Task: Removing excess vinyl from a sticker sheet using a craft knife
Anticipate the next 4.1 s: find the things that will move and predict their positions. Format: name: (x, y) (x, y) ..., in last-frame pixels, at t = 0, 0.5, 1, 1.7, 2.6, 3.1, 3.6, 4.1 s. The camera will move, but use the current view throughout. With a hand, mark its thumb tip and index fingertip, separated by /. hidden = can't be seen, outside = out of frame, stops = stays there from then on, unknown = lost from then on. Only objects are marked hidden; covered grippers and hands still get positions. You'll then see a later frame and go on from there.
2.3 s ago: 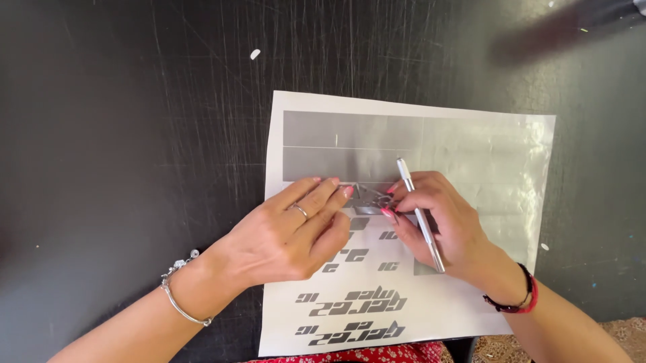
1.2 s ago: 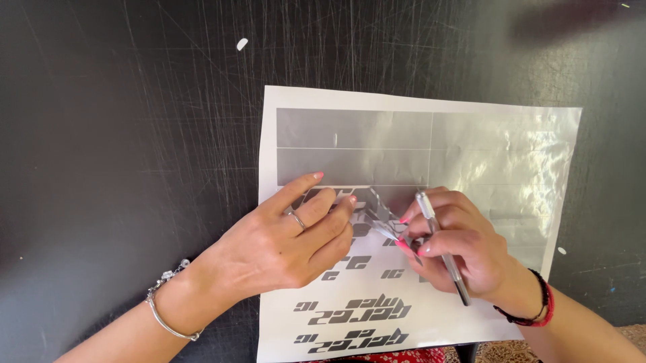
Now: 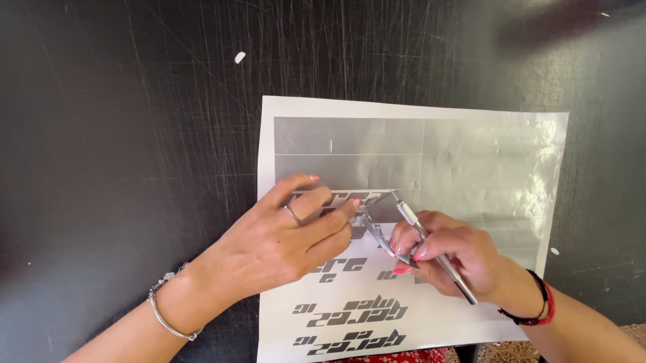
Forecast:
silver craft knife: (434, 248) (430, 225) (438, 224) (450, 223) (464, 215) (464, 215) (456, 238) (473, 221)
strip of excess silver vinyl: (378, 228) (377, 219) (383, 220) (391, 218) (399, 214) (398, 215) (401, 221) (412, 220)
left hand: (345, 222)/(338, 230) (454, 226)/(485, 237) outside (359, 233)/(351, 237) (357, 231)/(344, 237) (347, 236)/(338, 244) (349, 224)/(355, 222) (353, 236)/(353, 250)
right hand: (413, 265)/(424, 258) (400, 245)/(415, 228) (407, 240)/(421, 222) (422, 239)/(435, 221) (440, 228)/(452, 215) (442, 224)/(455, 216) (437, 240)/(443, 239) (452, 220)/(462, 214)

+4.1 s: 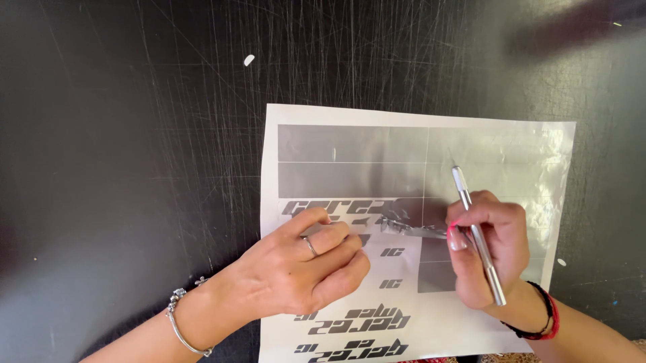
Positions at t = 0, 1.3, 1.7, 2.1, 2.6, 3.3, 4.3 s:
silver craft knife: (476, 231) (453, 217) (451, 196) (448, 192) (456, 192) (533, 190) outside
white sticker sheet with silver lettering: (414, 240) (413, 240) (411, 240) (411, 241) (412, 240) (418, 242) (407, 281)
strip of excess silver vinyl: (414, 228) (409, 213) (407, 202) (408, 199) (423, 195) (453, 216) outside
left hand: (353, 243)/(353, 258) (370, 256)/(368, 242) (371, 258)/(371, 242) (370, 259)/(369, 244) (370, 259)/(369, 242) (331, 219)/(340, 241) (292, 213)/(309, 225)
right hand: (454, 229)/(465, 223) (430, 212)/(450, 215) (418, 193)/(441, 200) (424, 188)/(439, 196) (439, 186)/(451, 192) (487, 204)/(521, 183) outside

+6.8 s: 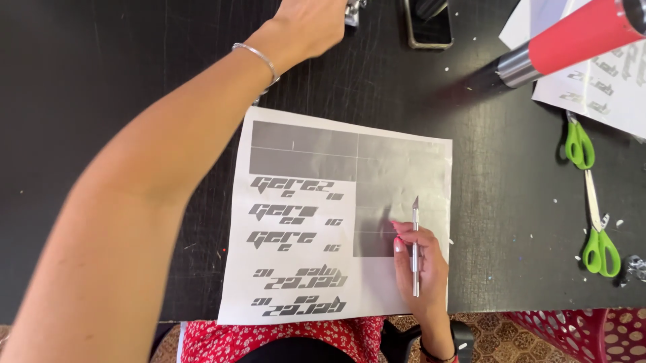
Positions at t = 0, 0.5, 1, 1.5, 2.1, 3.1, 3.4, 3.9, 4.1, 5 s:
silver craft knife: (416, 248) (443, 254) (335, 113) (346, 111) (338, 112) (337, 112) (338, 112) (335, 113) (319, 115) (311, 107)
white sticker sheet with silver lettering: (343, 220) (343, 209) (330, 208) (333, 196) (333, 192) stops
left hand: (320, 16)/(331, 20) (277, 122)/(269, 125) (246, 113)/(248, 99) (257, 122)/(252, 112) (260, 127)/(242, 124) (259, 132)/(253, 124) (263, 132)/(256, 126) (262, 133)/(254, 126) (242, 113)/(237, 120) (257, 154)/(255, 140)
right hand: (400, 245)/(400, 239) (428, 254)/(426, 239) (306, 106)/(301, 109) (327, 100)/(317, 112) (316, 108)/(316, 109) (316, 106)/(316, 111) (315, 107)/(316, 111) (312, 109)/(313, 110) (296, 121)/(296, 126) (290, 113)/(292, 127)

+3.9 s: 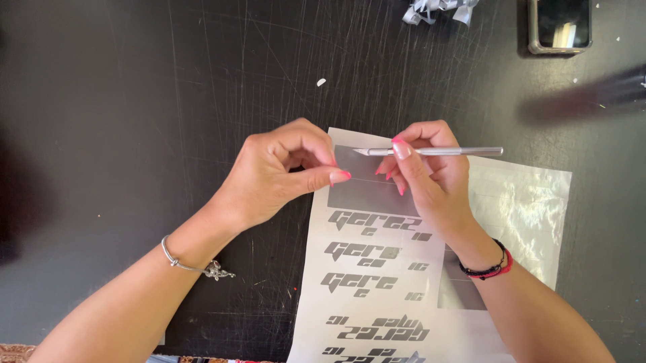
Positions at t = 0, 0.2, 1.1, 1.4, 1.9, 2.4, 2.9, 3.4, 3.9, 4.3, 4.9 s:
silver craft knife: (430, 151) (408, 152) (397, 141) (403, 138) (398, 143) (416, 137) (427, 121) (410, 142) (411, 141) (411, 143) (425, 131)
left hand: (343, 177)/(334, 168) (319, 150)/(311, 157) (330, 192)/(329, 177) (332, 193)/(329, 184) (329, 181)/(331, 182) (333, 175)/(327, 185) (335, 193)/(324, 207) (337, 204)/(324, 218) (346, 222)/(337, 229) (347, 225)/(337, 228) (368, 206)/(366, 175)
right hand: (402, 146)/(400, 144) (380, 159)/(377, 161) (373, 148)/(371, 161) (380, 145)/(377, 155) (376, 149)/(372, 159) (390, 140)/(386, 152) (409, 125)/(399, 133) (388, 150)/(390, 157) (386, 151)/(389, 156) (385, 155)/(389, 157) (400, 135)/(401, 144)

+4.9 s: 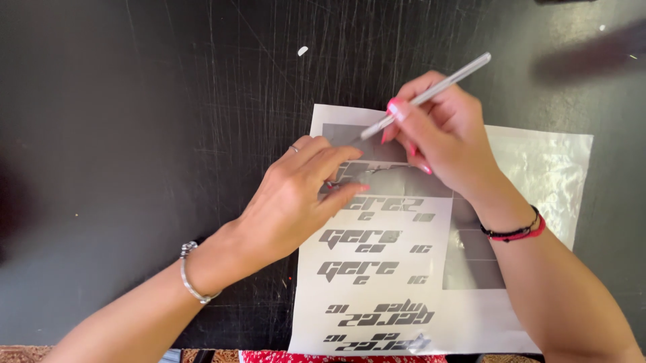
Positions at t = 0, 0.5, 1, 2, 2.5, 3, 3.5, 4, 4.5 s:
silver craft knife: (422, 99) (564, 213) (411, 225) (435, 234) (466, 220) (445, 228) (389, 222) (388, 204) (386, 208)
white sticker sheet with silver lettering: (436, 228) (429, 232) (432, 238) (442, 239) (443, 236) (443, 240) (441, 239) (436, 237) (436, 237)
strip of excess silver vinyl: (378, 182) (384, 177) (388, 177) (395, 177) (394, 178) (389, 180) (377, 184) (368, 178) (369, 180)
left hand: (362, 186)/(358, 153) (353, 159)/(346, 171) (356, 161)/(353, 170) (365, 190)/(364, 193) (366, 189)/(358, 199) (368, 195)/(366, 201) (356, 211)/(354, 225) (329, 203)/(328, 178) (333, 197)/(329, 207)
right hand: (394, 104)/(395, 115) (514, 185)/(506, 176) (397, 206)/(399, 209) (410, 209)/(417, 213) (446, 197)/(450, 206) (422, 211)/(412, 207) (372, 209)/(370, 212) (367, 206)/(378, 204) (362, 208)/(371, 204)

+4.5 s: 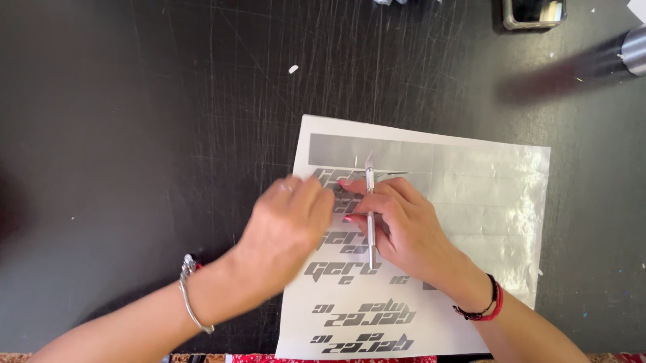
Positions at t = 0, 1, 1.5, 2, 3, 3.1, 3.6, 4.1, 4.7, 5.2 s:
silver craft knife: (370, 212) (420, 202) (426, 221) (419, 220) (417, 219) (416, 219) (416, 219) (416, 218) (418, 219) (422, 216)
strip of excess silver vinyl: (355, 188) (383, 184) (387, 195) (383, 194) stops
left hand: (322, 202)/(318, 212) (358, 222)/(354, 184) (359, 222)/(358, 194) (355, 224)/(362, 169) (353, 213)/(361, 158) (358, 212)/(361, 157) (353, 206)/(363, 164) (338, 184)/(351, 158) (347, 194)/(369, 174) (351, 191)/(377, 174)
right hand: (348, 212)/(356, 207) (401, 195)/(417, 189) (404, 214)/(419, 208) (400, 214)/(414, 210) (397, 215)/(411, 209) (397, 214)/(411, 208) (397, 213)/(410, 209) (397, 213)/(410, 208) (399, 213)/(410, 209) (404, 209)/(415, 208)

